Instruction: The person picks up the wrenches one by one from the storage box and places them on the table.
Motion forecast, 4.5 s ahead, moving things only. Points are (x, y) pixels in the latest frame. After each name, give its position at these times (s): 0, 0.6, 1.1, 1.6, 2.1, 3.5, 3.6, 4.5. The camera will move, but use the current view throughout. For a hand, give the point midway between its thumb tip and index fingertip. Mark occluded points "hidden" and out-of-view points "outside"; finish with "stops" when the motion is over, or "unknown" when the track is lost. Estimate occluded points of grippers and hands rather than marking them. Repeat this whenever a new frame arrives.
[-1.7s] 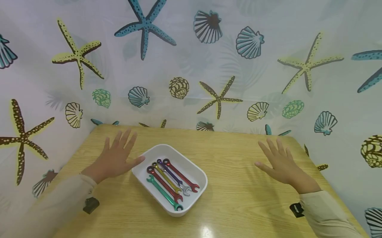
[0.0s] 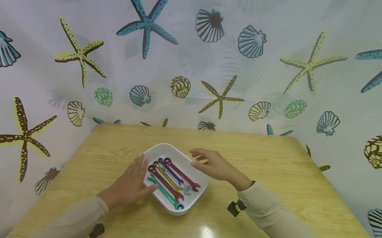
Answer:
purple ratchet wrench: (172, 172) (172, 172) (171, 170) (171, 170) (171, 170) (218, 170) stops
right hand: (192, 156) (174, 168) (176, 172) (176, 171) (175, 170) (219, 173) (219, 174) (219, 177)

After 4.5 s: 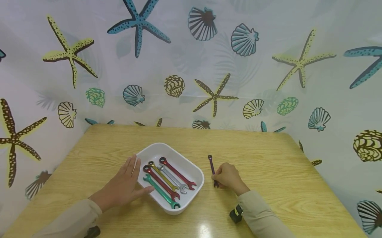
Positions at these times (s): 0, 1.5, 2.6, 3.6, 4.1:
right hand: (214, 175) (213, 164) (176, 167) (179, 171) (179, 174)

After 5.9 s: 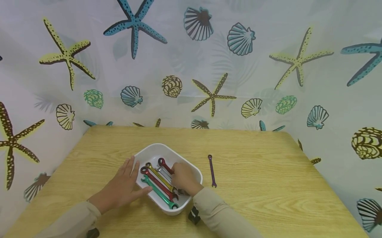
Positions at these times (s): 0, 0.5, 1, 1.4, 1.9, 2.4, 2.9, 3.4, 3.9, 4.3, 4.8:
red ratchet wrench: (175, 176) (173, 175) (177, 169) (192, 163) (218, 165) (222, 171) stops
right hand: (175, 173) (173, 171) (176, 164) (191, 158) (216, 160) (221, 166) (220, 167) (220, 168) (219, 168) (220, 168) (207, 153)

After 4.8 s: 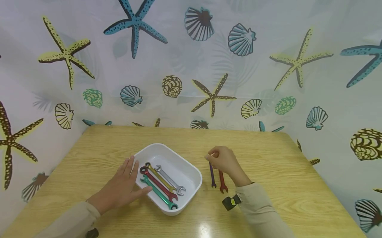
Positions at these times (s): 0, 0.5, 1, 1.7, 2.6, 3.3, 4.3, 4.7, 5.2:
silver open-end wrench: (169, 178) (169, 178) (169, 178) (169, 179) (169, 179) (168, 177) (182, 164) (208, 156) (231, 166)
right hand: (207, 153) (176, 164) (171, 173) (174, 178) (172, 177) (173, 175) (184, 161) (209, 155) (229, 164)

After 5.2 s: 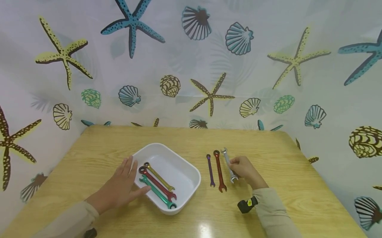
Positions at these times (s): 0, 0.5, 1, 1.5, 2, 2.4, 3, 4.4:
right hand: (228, 163) (230, 168) (230, 170) (230, 169) (230, 170) (230, 167) (198, 152) (166, 178)

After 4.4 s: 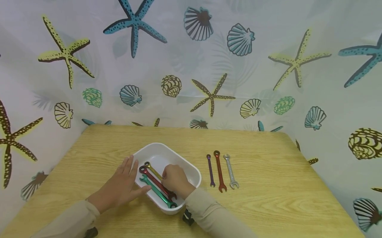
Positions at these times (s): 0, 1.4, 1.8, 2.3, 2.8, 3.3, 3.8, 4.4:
gold ratchet wrench: (159, 177) (160, 176) (160, 175) (160, 172) (186, 161) (227, 165) (240, 170) (240, 171)
right hand: (167, 177) (167, 178) (167, 177) (168, 173) (189, 162) (226, 166) (240, 172) (239, 172)

